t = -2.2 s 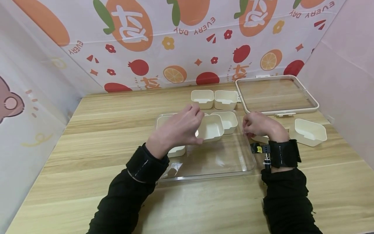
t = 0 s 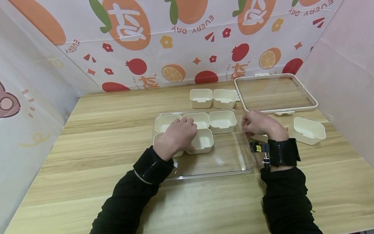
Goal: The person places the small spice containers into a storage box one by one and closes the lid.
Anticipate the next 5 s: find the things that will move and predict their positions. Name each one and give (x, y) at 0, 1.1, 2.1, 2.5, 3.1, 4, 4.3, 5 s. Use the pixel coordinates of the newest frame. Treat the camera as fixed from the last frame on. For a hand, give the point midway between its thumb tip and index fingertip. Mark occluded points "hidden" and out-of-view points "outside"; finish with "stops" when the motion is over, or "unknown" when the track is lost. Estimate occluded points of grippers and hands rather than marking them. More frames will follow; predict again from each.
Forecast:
left hand: (181, 142) (181, 143) (149, 110) (140, 113) (135, 119) (142, 118) (144, 119) (147, 118)

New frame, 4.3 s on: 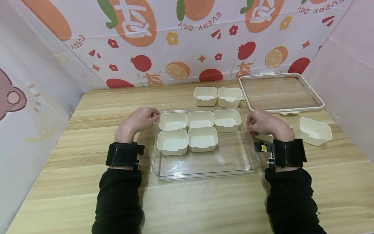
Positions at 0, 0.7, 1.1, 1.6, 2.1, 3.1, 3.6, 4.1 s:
right hand: (239, 129) (239, 129) (247, 120) (255, 116) (254, 119) (251, 123) stops

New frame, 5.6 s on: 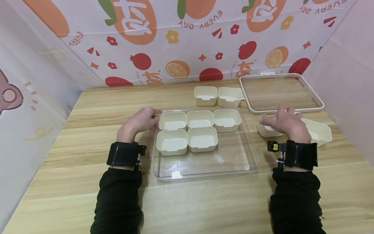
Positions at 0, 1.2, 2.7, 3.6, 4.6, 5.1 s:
small cream spice container: (271, 126) (267, 112) (240, 125) (233, 135) (231, 150) (232, 149)
right hand: (263, 115) (258, 107) (226, 132) (217, 133) (216, 151) (219, 141)

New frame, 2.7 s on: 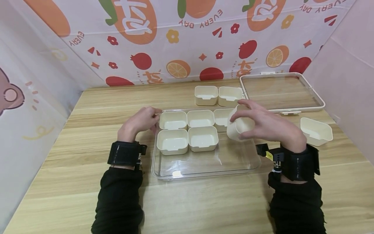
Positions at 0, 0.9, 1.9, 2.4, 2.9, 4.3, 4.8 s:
small cream spice container: (240, 124) (234, 134) (232, 149) (234, 148) (233, 148) (231, 135) (231, 135)
right hand: (226, 131) (218, 132) (217, 150) (219, 140) (220, 147) (225, 131) (222, 133)

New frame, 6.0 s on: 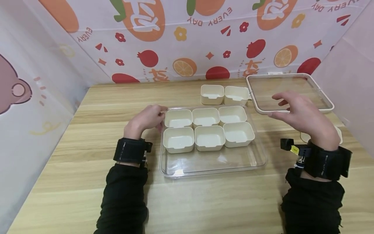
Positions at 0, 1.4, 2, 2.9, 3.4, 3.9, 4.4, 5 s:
small cream spice container: (321, 135) (321, 135) (320, 134) (318, 134) (319, 131) (317, 113) (302, 103) (270, 106)
right hand: (262, 106) (314, 125) (310, 126) (304, 125) (307, 122) (303, 105) (290, 95) (257, 100)

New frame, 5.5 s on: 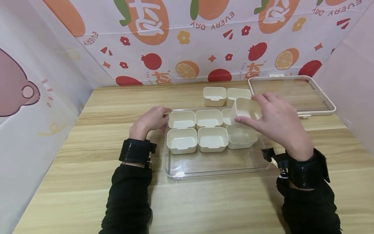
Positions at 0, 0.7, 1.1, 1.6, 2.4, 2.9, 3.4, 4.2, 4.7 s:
small cream spice container: (248, 114) (224, 120) (207, 132) (195, 143) (181, 156) (179, 158) (178, 160) stops
right hand: (236, 110) (209, 118) (194, 134) (183, 146) (170, 162) stops

